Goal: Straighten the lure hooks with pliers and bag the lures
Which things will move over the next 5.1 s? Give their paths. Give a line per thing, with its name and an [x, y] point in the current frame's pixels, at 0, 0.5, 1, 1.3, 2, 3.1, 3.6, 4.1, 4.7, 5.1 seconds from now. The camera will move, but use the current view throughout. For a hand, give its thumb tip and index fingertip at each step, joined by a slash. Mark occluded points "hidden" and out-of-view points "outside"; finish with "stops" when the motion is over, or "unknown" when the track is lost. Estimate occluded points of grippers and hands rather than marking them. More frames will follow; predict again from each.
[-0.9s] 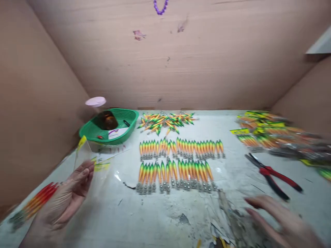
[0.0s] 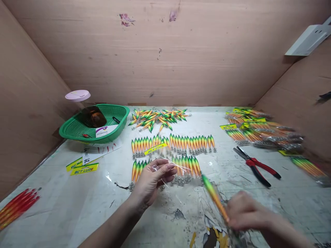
clear lure bag with yellow header: [165, 165] [167, 174] [166, 177] [166, 173] [166, 174] [163, 177] [166, 178] [169, 180] [169, 179] [167, 176]
green and orange lure: [215, 197] [180, 176] [173, 174] [173, 174] [178, 172] [158, 174] [161, 178] [163, 179] [163, 181] [162, 179]
green and orange lure: [198, 167] [198, 167] [198, 167] [198, 167] [198, 167] [198, 167] [226, 170] [201, 175] [171, 181] [168, 177]
left hand: [174, 166]/[167, 165] [178, 173]/[177, 172] [170, 166]/[176, 162] [169, 164]/[175, 159] [169, 167]/[174, 157] [163, 164]/[170, 157] [164, 164]/[170, 158] [169, 167]/[178, 165] [174, 174]/[179, 165] [168, 168]/[173, 160]
right hand: [239, 227]/[231, 216] [201, 204]/[187, 190] [197, 192]/[189, 187] [197, 193]/[191, 193] [195, 190]/[193, 181] [213, 184]/[207, 179] [232, 194]/[230, 188] unknown

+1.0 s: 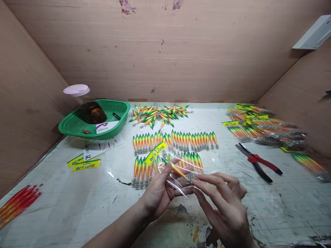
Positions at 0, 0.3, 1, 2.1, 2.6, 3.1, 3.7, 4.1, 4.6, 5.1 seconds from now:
green and orange lure: [177, 170] [177, 169] [182, 168] [161, 170] [164, 173] [167, 175] stops
green and orange lure: [200, 163] [200, 163] [200, 163] [200, 163] [231, 165] [205, 170] [175, 176] [171, 173] stops
green and orange lure: [196, 163] [196, 163] [196, 163] [196, 163] [196, 163] [196, 163] [196, 163] [196, 163] [197, 161] [190, 189]
left hand: [174, 161]/[179, 158] [173, 160]/[178, 155] [173, 163]/[176, 153] [166, 159]/[173, 153] [167, 160]/[173, 154] [173, 163]/[181, 161] [178, 169]/[182, 161] [171, 164]/[175, 156] [171, 163]/[175, 155] [171, 163]/[178, 158]
right hand: [201, 187]/[193, 182] [201, 188]/[196, 188] [199, 185]/[198, 176] [216, 180]/[211, 174] [237, 190]/[235, 183] unknown

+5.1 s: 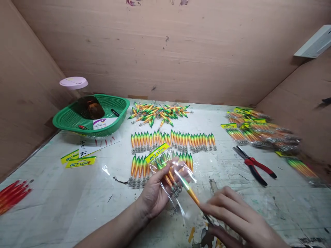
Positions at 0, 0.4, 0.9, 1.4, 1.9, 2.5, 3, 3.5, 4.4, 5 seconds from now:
green and orange lure: [165, 175] [165, 177] [158, 173] [159, 173] [160, 174] [160, 175] [158, 175] [161, 175] [160, 176] [163, 178]
green and orange lure: [170, 174] [170, 176] [163, 171] [163, 171] [165, 172] [164, 173] [163, 173] [165, 174] [164, 174] [168, 176]
green and orange lure: [190, 192] [177, 174] [168, 169] [168, 169] [169, 171] [169, 172] [168, 172] [170, 172] [168, 171] [173, 174]
green and orange lure: [191, 163] [191, 163] [191, 163] [210, 165] [195, 202] [177, 171] [175, 170] [174, 169] [172, 169] [177, 172]
green and orange lure: [188, 162] [188, 162] [188, 162] [188, 162] [188, 162] [188, 162] [188, 162] [188, 162] [205, 202] [184, 173]
left hand: [170, 163]/[177, 159] [175, 168]/[179, 159] [166, 161]/[170, 156] [167, 163]/[169, 157] [169, 165]/[172, 158] [171, 166]/[174, 158] [169, 165]/[173, 158] [170, 165]/[172, 158] [175, 170]/[173, 160] [182, 177]/[183, 167]
right hand: [206, 217]/[196, 206] [198, 193]/[194, 194] [198, 177]/[193, 174] [214, 181]/[210, 179] [214, 232]/[215, 235] [202, 195]/[190, 188] [199, 193]/[194, 191] [221, 178]/[217, 173] [235, 237]/[225, 227] [205, 194]/[201, 195]

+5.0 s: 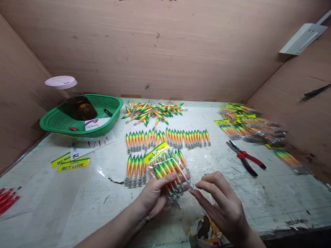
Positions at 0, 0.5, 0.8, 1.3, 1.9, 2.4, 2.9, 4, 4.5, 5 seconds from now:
clear lure bag with yellow header: [168, 171] [205, 180] [207, 176] [208, 178] [206, 176] [208, 179] [205, 175] [206, 174] [210, 176] [213, 176]
green and orange lure: [159, 175] [198, 178] [198, 179] [195, 179] [193, 178] [195, 180] hidden hidden [197, 176] [199, 176]
green and orange lure: [164, 173] [202, 177] [201, 178] [198, 179] [196, 177] [198, 180] hidden hidden [201, 176] [203, 177]
green and orange lure: [168, 170] [206, 176] [205, 178] [202, 179] [200, 177] [202, 180] hidden hidden [205, 177] [207, 177]
green and orange lure: [173, 168] [210, 176] [209, 178] [205, 179] [204, 177] [206, 180] hidden hidden [209, 177] [211, 179]
green and orange lure: [179, 169] [219, 177] [219, 177] [217, 177] [215, 176] [219, 179] [217, 176] [219, 176] [222, 177] [225, 178]
left hand: [178, 173]/[179, 163] [214, 179]/[208, 174] [208, 204]/[185, 172] [203, 202]/[185, 176] [198, 201]/[181, 170] [200, 204]/[183, 170] [209, 208]/[211, 183] [196, 198]/[208, 180] [200, 204]/[204, 205] [197, 199]/[200, 207]
right hand: [199, 188]/[195, 189] [229, 202]/[224, 203] [219, 196]/[218, 201] [209, 216]/[205, 220] [206, 214]/[203, 219] [226, 217]/[228, 230] [243, 205]/[238, 198] [227, 201]/[219, 193] [230, 215]/[217, 207] [227, 213]/[222, 214]

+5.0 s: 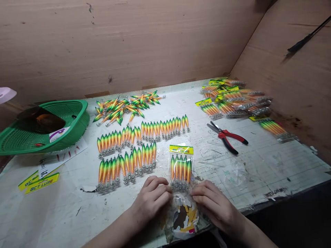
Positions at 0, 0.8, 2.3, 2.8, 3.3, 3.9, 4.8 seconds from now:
clear lure bag with yellow header: [180, 169] [181, 168] [279, 124] [266, 128] [253, 132] stops
clear lure bag with yellow header: [37, 201] [37, 201] hidden outside [12, 200] [98, 159] [117, 168]
green and orange lure: [154, 152] [154, 152] [154, 152] [154, 152] [154, 152] [154, 154] [134, 175]
left hand: [167, 195]/[173, 201] [168, 180]/[169, 187] unknown
right hand: [200, 202]/[193, 205] [193, 178]/[196, 188] [263, 127]/[270, 121] unknown

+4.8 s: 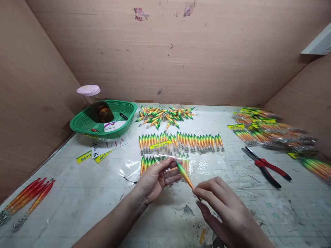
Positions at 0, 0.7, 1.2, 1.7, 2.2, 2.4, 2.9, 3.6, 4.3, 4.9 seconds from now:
clear lure bag with yellow header: [165, 165] [171, 172] [163, 160] [164, 165] [166, 164] [166, 161] [165, 162] [164, 161] [166, 165] [170, 172]
green and orange lure: [185, 176] [167, 162] [156, 160] [159, 163] [162, 163] [160, 162] [160, 163] [158, 160] [162, 164] [166, 168]
green and orange lure: [187, 165] [187, 165] [188, 163] [183, 193] [172, 167] [171, 166] [172, 167] [174, 166] [177, 171] [176, 178]
left hand: [171, 160]/[176, 161] [172, 160]/[179, 158] [158, 152]/[165, 148] [160, 152]/[169, 151] [163, 155]/[174, 155] [161, 154]/[171, 151] [161, 154]/[169, 149] [162, 154]/[167, 147] [167, 157]/[170, 151] [171, 161]/[177, 159]
right hand: [202, 199]/[192, 197] [201, 191]/[192, 184] [191, 177]/[188, 177] [199, 226]/[196, 225] [188, 184]/[182, 181] [192, 182]/[188, 182] [192, 183]/[186, 184] [195, 183]/[190, 182] [197, 186]/[192, 181] [196, 191]/[191, 195]

